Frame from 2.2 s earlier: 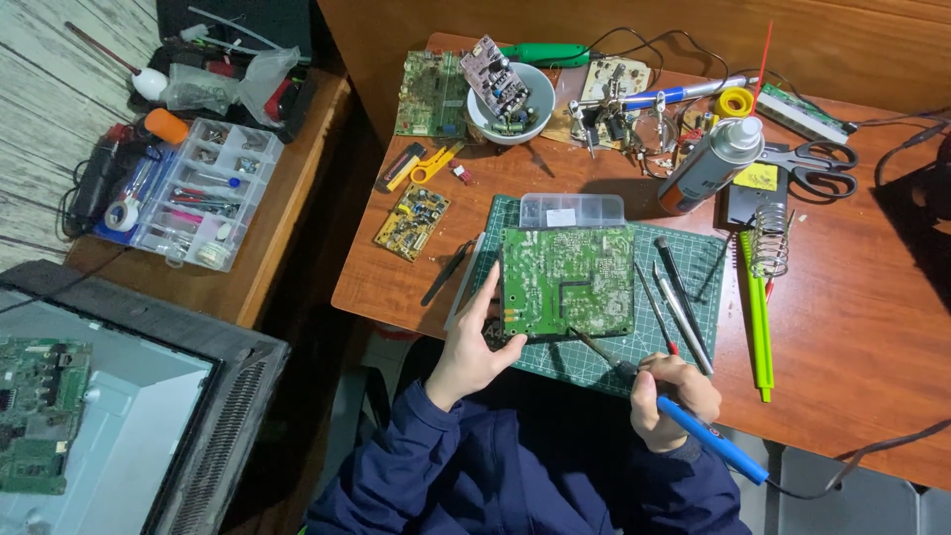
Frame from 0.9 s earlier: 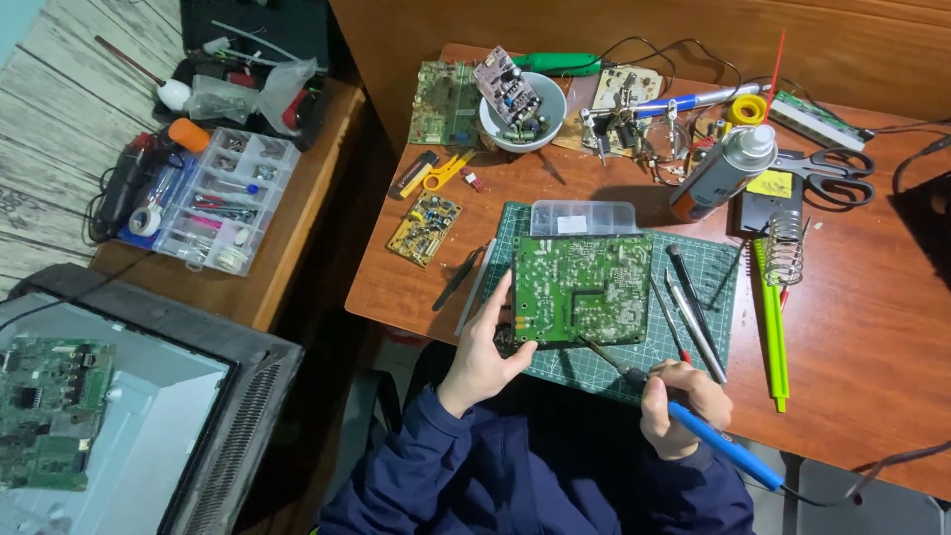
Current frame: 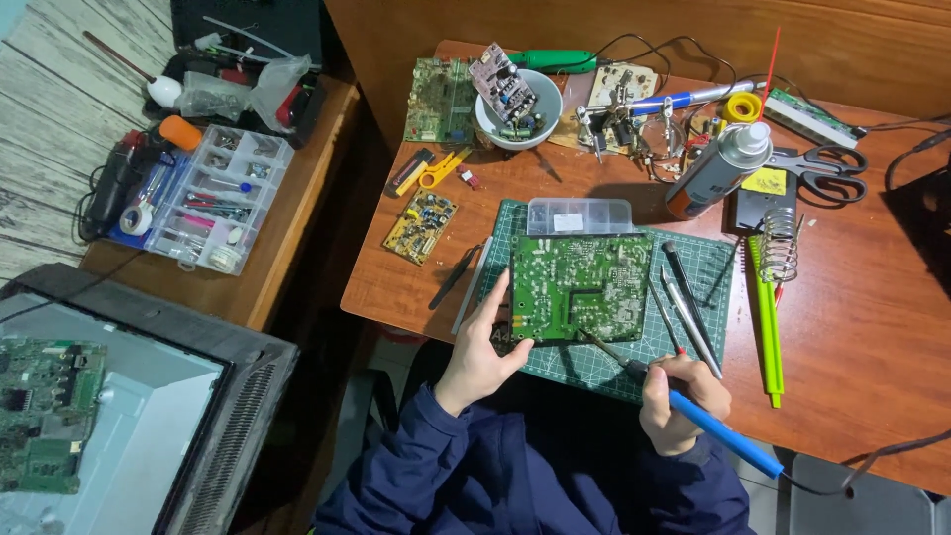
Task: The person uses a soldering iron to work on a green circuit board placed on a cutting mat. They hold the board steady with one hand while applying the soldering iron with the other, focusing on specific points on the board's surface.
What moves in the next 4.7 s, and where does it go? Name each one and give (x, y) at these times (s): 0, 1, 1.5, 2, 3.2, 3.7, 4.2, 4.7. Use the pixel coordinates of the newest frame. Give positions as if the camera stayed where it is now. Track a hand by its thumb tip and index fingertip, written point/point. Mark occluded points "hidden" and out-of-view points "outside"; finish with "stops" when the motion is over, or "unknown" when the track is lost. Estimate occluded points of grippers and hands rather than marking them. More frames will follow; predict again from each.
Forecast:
blue-handled soldering iron: (682, 404) (694, 407) (692, 406) (690, 422) stops
right hand: (658, 369)/(657, 373) (676, 371)/(674, 377) (668, 365)/(666, 373) (672, 379)/(675, 395) stops

